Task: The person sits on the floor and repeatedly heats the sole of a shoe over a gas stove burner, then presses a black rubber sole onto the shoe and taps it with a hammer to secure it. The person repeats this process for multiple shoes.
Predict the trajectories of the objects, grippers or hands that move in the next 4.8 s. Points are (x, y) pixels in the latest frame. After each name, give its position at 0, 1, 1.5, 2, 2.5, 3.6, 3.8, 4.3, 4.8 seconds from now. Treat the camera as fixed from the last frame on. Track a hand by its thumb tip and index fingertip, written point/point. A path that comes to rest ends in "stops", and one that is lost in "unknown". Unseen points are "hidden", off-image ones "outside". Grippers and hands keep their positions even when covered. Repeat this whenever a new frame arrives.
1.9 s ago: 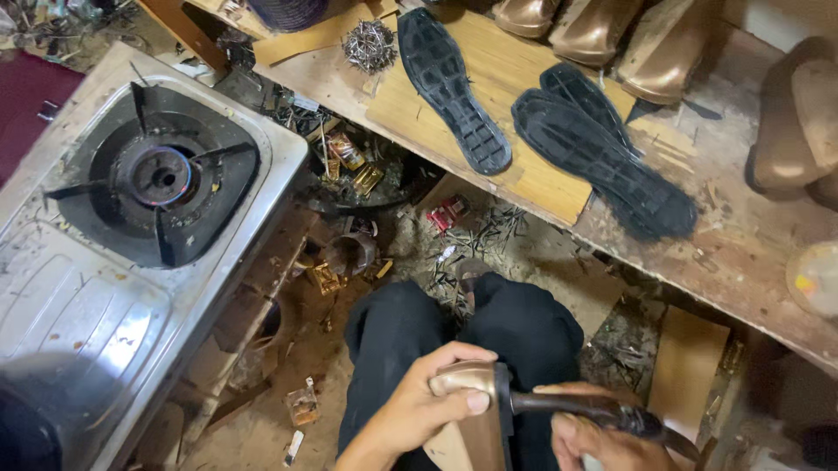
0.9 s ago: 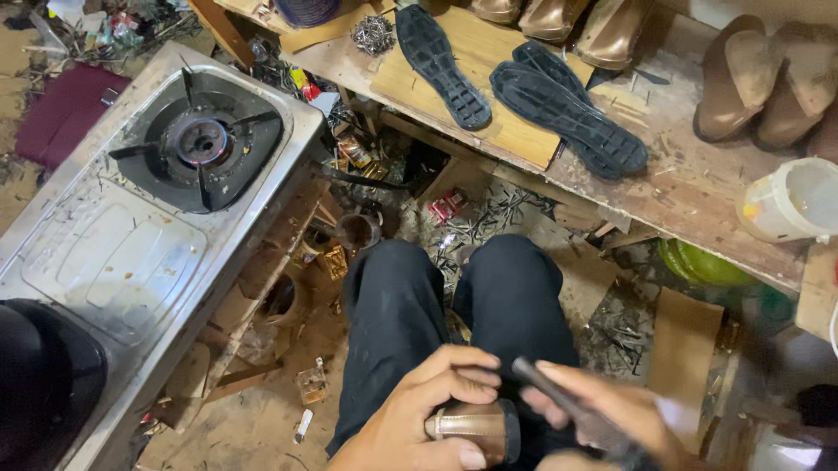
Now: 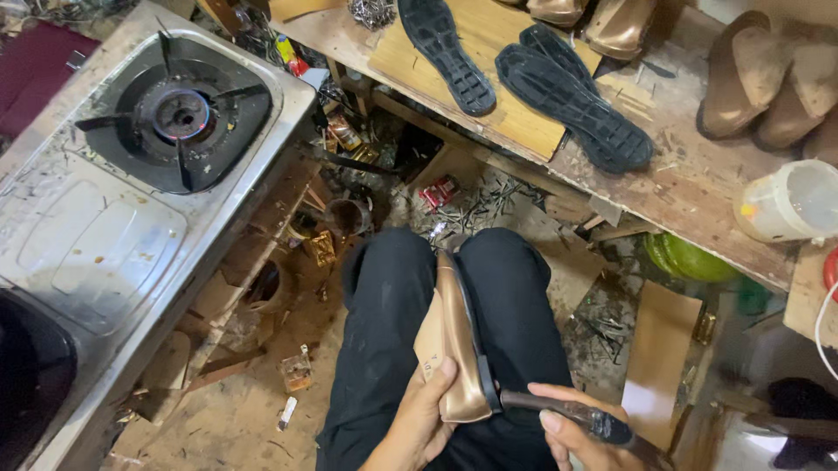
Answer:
bronze shoe on a last with black sole: (454, 343) (457, 341) (459, 334) (470, 341) (468, 279) (485, 277) stops
hammer with white handle: (587, 434) (564, 386) (533, 372) (547, 397) (543, 362) (563, 327) (651, 413) (599, 329) (567, 363)
left hand: (448, 358)/(465, 345) (469, 377)/(455, 342) (470, 369)/(455, 338) (424, 358)/(426, 314) (410, 282)/(407, 262) (447, 277)/(453, 243) (445, 281)/(454, 241) (451, 283)/(458, 241) (448, 292)/(455, 246)
right hand: (551, 416)/(538, 388) (524, 370)/(514, 374) (500, 329)/(509, 364) (527, 413)/(531, 365) (541, 389)/(548, 345) (562, 357)/(571, 330) (591, 394)/(590, 388) (572, 338)/(575, 319) (527, 375)/(538, 354)

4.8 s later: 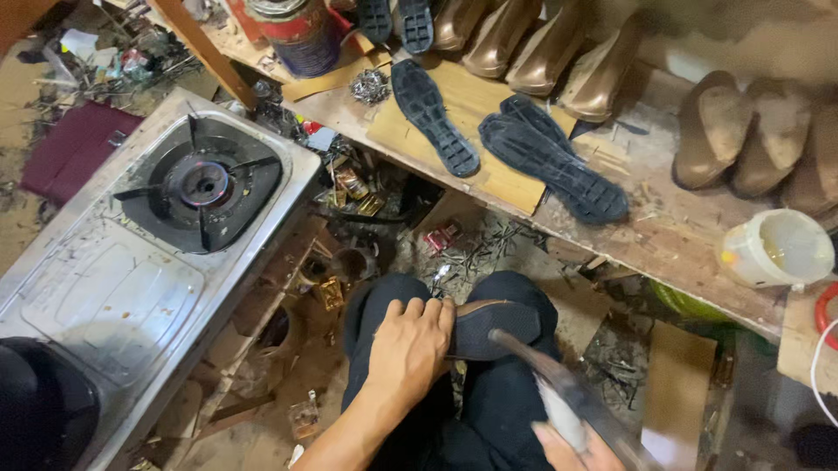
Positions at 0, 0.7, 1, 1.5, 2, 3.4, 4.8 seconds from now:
bronze shoe on a last with black sole: (474, 328) (457, 329) (453, 326) (450, 327) (467, 330) (466, 325) (475, 404)
hammer with white handle: (563, 412) (546, 391) (468, 393) (469, 360) (514, 371) (679, 305) (671, 261)
left hand: (438, 343)/(444, 299) (420, 370)/(392, 306) (409, 367)/(397, 305) (418, 368)/(390, 312) (428, 344)/(424, 318) (452, 378)/(430, 314) (427, 375)/(439, 346)
right hand: (523, 424)/(535, 402) (537, 400)/(543, 369) (462, 401)/(466, 364) (468, 388)/(467, 346) (504, 392)/(511, 360) (655, 323)/(689, 308) (528, 438)/(517, 405)

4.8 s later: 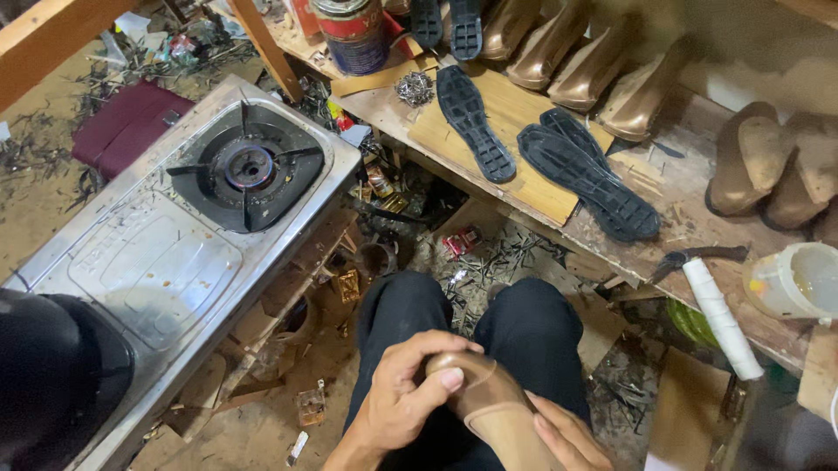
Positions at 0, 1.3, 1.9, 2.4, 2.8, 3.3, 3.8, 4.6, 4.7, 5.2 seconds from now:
bronze shoe on a last with black sole: (495, 409) (709, 198) (704, 126) (697, 123) stops
bronze shoe on a last: (643, 93) (643, 93) (643, 93) (643, 93) (670, 94) (480, 334) (467, 306) (166, 145) (139, 150) (283, 130)
left hand: (456, 375)/(468, 349) (461, 346)/(462, 333) (452, 333)/(454, 321) (453, 330)/(455, 318) (451, 328)/(453, 317) (454, 344)/(454, 298) (440, 319)/(428, 278) (417, 292)/(417, 269) (416, 290)/(415, 266) (415, 275)/(415, 265)
right hand: (543, 451)/(535, 416) (705, 216)/(726, 180) (691, 112)/(698, 119) (647, 109)/(693, 74) (683, 87)/(695, 85) (562, 343)/(512, 323) (506, 319)/(512, 288) (186, 136)/(182, 118) (158, 134)/(152, 116) (292, 118)/(282, 96)

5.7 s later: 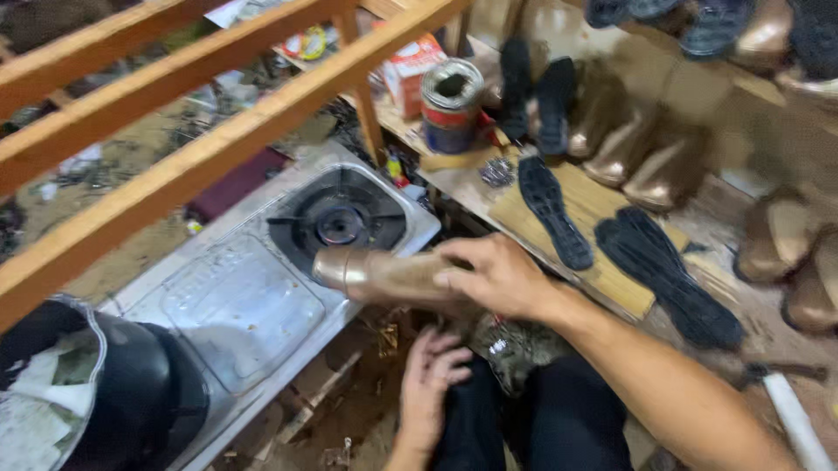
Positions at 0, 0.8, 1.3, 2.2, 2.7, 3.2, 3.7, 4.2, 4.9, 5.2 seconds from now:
bronze shoe on a last: (393, 279) (552, 444) (537, 455) (505, 421) (505, 421) (505, 421) (505, 421) (490, 435) outside outside
black rubber sole: (668, 283) (662, 286) (637, 299) (371, 219) (334, 219) (305, 221) (332, 195) (484, 230) outside outside
left hand: (446, 356)/(436, 324) outside/(563, 426) outside/(555, 412) (358, 303)/(342, 277) (331, 249)/(318, 235) (284, 256)/(275, 247) (387, 297)/(376, 269) (590, 448)/(591, 425) (492, 450)/(525, 432) (511, 459)/(541, 441)
right hand: (442, 279)/(438, 259) (678, 306)/(681, 282) (670, 314)/(647, 291) (408, 238)/(419, 237) (362, 232)/(367, 217) (379, 218)/(376, 200) (365, 220)/(378, 217) (499, 270)/(514, 202) outside outside

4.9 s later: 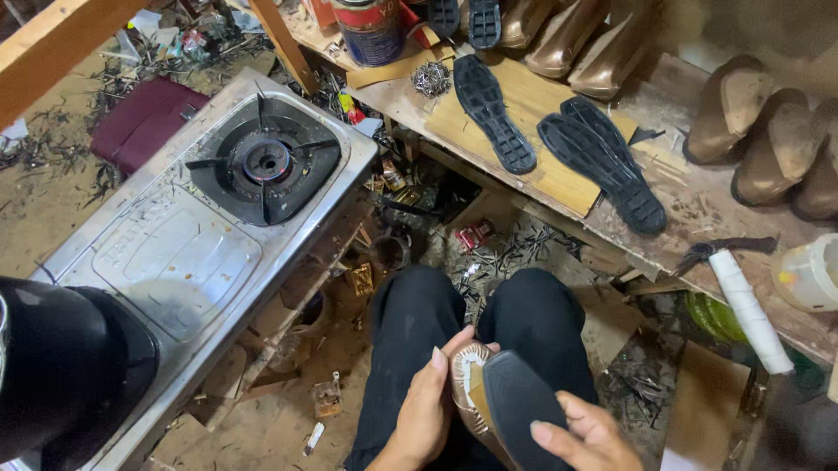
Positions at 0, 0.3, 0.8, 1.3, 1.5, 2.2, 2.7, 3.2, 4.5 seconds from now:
bronze shoe on a last: (479, 399) (487, 406) (490, 409) (493, 430) (488, 436) (475, 443) (477, 451) (477, 453) (486, 371)
black rubber sole: (526, 412) (509, 416) (510, 421) (503, 440) (494, 443) (479, 452) (475, 457) (473, 459) (502, 389)
left hand: (434, 350)/(473, 333) (450, 355)/(485, 337) (455, 366)/(487, 341) (463, 403)/(472, 369) (455, 403)/(466, 375) (451, 403)/(461, 386) (456, 430)/(461, 411) (462, 430)/(460, 413) (467, 426)/(468, 386)
right hand: (540, 430)/(526, 400) (522, 430)/(507, 411) (522, 430)/(509, 415) (515, 462)/(508, 446) (503, 468)/(498, 450) (490, 470)/(494, 456) (488, 470)/(489, 459) outside (519, 354)/(521, 332)

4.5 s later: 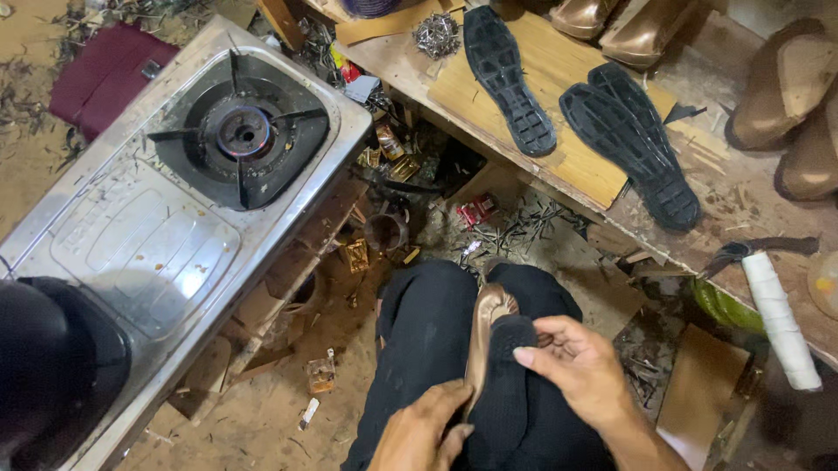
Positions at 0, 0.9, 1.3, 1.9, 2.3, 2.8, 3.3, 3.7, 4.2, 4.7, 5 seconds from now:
bronze shoe on a last: (487, 366) (492, 343) (493, 354) (497, 387) (496, 423) (492, 462) (478, 464) (462, 465) (459, 470) (456, 440) (454, 430)
black rubber sole: (504, 392) (504, 367) (506, 363) (513, 404) (506, 448) outside outside outside outside (450, 453) (443, 454)
left hand: (466, 430)/(468, 388) (493, 333)/(474, 323) (495, 319)/(477, 315) (511, 378)/(494, 331) (505, 417)/(491, 383) (493, 459)/(482, 429) outside/(484, 432) outside/(467, 445) outside/(451, 456) outside/(464, 426) (452, 465)/(450, 440)
right hand: (524, 356)/(527, 331) (516, 352)/(522, 332) (516, 342)/(523, 327) (530, 381)/(532, 356) (515, 436)/(525, 407) (496, 452)/(514, 434) (484, 465)/(499, 448) (461, 469)/(485, 456) outside/(480, 459) (471, 459)/(490, 441) (467, 462)/(488, 446)

